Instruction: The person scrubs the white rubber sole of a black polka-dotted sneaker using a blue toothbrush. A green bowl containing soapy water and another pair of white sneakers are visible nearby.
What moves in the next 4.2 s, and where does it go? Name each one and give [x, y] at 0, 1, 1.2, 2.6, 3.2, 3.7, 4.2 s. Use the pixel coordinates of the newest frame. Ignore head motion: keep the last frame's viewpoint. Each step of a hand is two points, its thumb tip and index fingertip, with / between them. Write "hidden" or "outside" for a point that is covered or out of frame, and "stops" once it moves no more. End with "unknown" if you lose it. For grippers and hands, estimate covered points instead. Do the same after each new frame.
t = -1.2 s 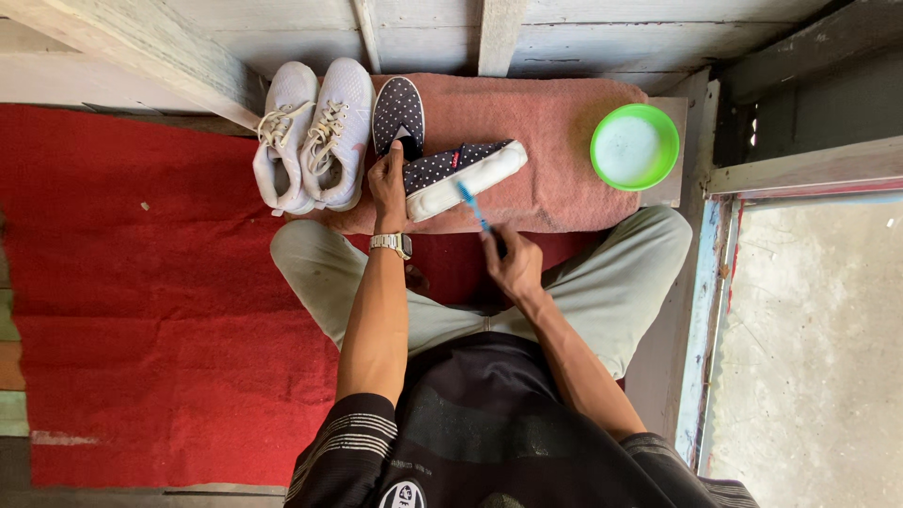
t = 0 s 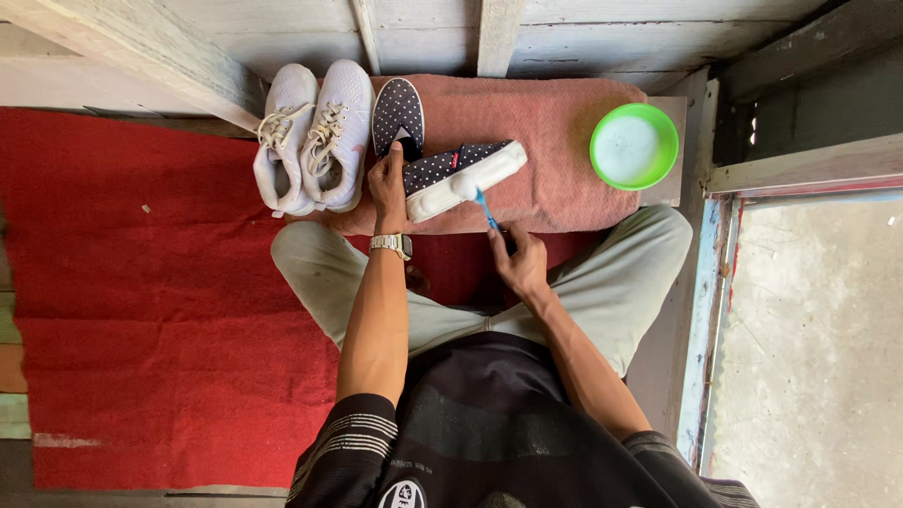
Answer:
blue toothbrush: [488, 214] [487, 210] [476, 218] [471, 218] [439, 234] [454, 228] [457, 227]
right hand: [495, 229]/[501, 226] [491, 229]/[494, 227] [474, 236]/[479, 235] [478, 236]/[484, 234] [450, 251]/[457, 248] [461, 244]/[467, 241] [465, 242]/[471, 241]

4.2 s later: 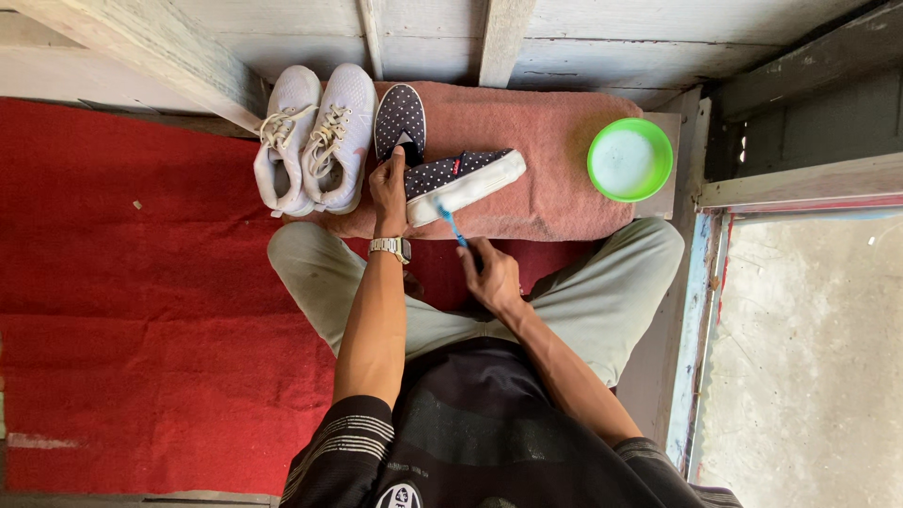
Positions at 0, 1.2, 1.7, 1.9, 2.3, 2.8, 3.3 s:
blue toothbrush: [457, 233] [472, 225] [460, 233] [494, 213] [463, 233] [498, 212] [501, 211]
right hand: [465, 248]/[470, 247] [478, 244]/[481, 241] [472, 247]/[475, 245] [492, 236]/[497, 231] [466, 249]/[471, 247] [502, 229]/[505, 227] [502, 232]/[506, 229]

